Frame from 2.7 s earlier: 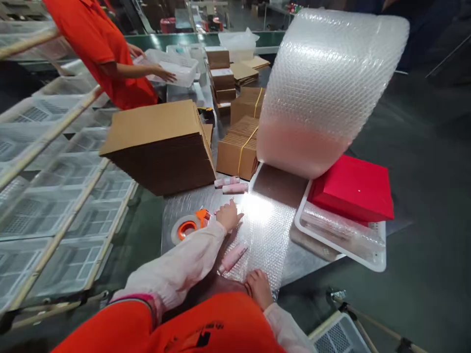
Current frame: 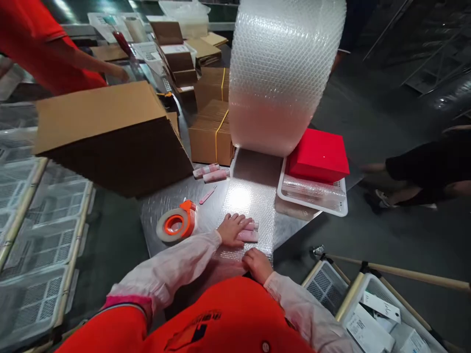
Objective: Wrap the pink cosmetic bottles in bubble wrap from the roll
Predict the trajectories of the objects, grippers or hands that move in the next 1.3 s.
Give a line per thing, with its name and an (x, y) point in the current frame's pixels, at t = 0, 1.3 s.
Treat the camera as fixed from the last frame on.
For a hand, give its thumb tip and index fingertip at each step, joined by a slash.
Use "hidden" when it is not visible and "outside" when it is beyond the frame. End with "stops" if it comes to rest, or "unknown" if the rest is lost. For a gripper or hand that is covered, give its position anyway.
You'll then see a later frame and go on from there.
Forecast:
bunch of pink cosmetic bottles: (247, 232) (251, 223)
left hand: (242, 243)/(251, 220) (240, 226)/(247, 210)
right hand: (243, 261)/(241, 262) (250, 213)/(251, 208)

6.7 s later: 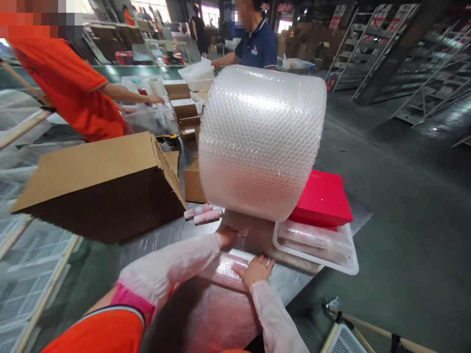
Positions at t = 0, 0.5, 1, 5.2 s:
bunch of pink cosmetic bottles: (233, 271) (227, 269) (231, 282) (216, 337)
slim pink utility knife: (240, 235) (192, 228) (186, 235) (186, 235)
left hand: (236, 238)/(236, 238) (217, 235)/(218, 238) (233, 260)/(237, 259) outside/(197, 328)
right hand: (237, 262)/(257, 256) (234, 265)/(241, 260) (237, 283)/(241, 267) (218, 303)/(204, 323)

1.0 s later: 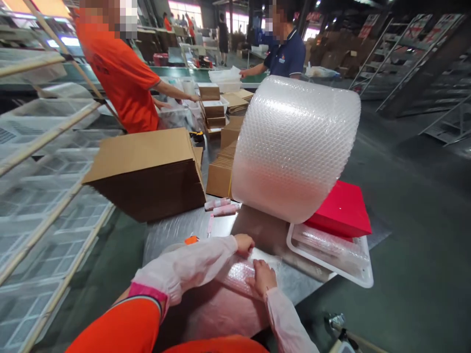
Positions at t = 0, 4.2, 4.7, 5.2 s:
bunch of pink cosmetic bottles: (241, 276) (231, 319) (226, 313) (222, 307)
left hand: (246, 255)/(249, 255) outside/(214, 309) outside/(214, 326) outside/(185, 337)
right hand: (248, 277)/(251, 263) (237, 288)/(220, 306) unknown

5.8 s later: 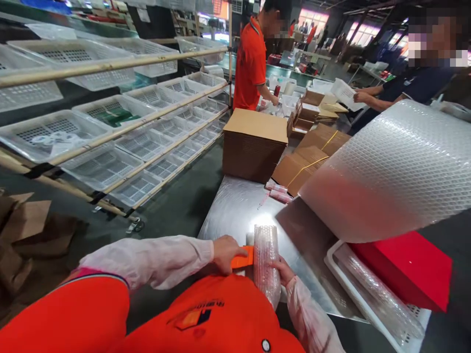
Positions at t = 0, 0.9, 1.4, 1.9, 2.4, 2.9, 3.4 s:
bunch of pink cosmetic bottles: (266, 263) (264, 262) (264, 254) (274, 268) (266, 253) (271, 256) (325, 269)
orange tape dispenser: (238, 258) (255, 254) (251, 256) (267, 259) (257, 265) hidden hidden
left hand: (231, 273)/(247, 257) (247, 270)/(251, 264) (244, 274)/(254, 258) (256, 277)/(273, 257) (254, 286)/(265, 262) (243, 276)/(244, 268) unknown
right hand: (266, 264)/(261, 256) (264, 248)/(277, 238) (261, 259)/(276, 241) (272, 266)/(288, 244) (275, 268)/(280, 244) (274, 269)/(286, 246) (342, 279)/(342, 260)

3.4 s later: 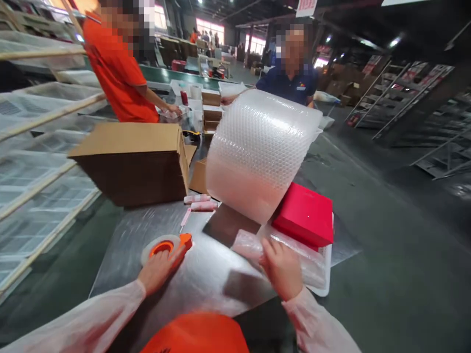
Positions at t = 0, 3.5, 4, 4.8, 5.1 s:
bunch of pink cosmetic bottles: (259, 251) (297, 240) stops
bunch of pink cosmetic bottles: (201, 203) (203, 206) (215, 276) (217, 269) (218, 266)
right hand: (260, 257)/(257, 240) (204, 320)/(199, 310) (204, 329)/(197, 313) (213, 313)/(208, 308) (211, 298)/(211, 296)

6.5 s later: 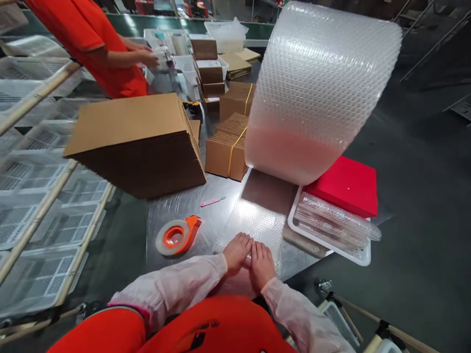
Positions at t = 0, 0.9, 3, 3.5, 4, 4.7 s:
bunch of pink cosmetic bottles: (249, 258) (257, 254) (248, 228) (254, 238) (246, 227) (249, 238)
slim pink utility knife: (212, 201) (212, 201) hidden hidden (235, 198) (208, 202)
right hand: (254, 259)/(251, 244) (256, 257)/(255, 244) (248, 241)/(261, 218) (247, 243)/(260, 227) (248, 243)/(262, 221) (252, 239)/(260, 226)

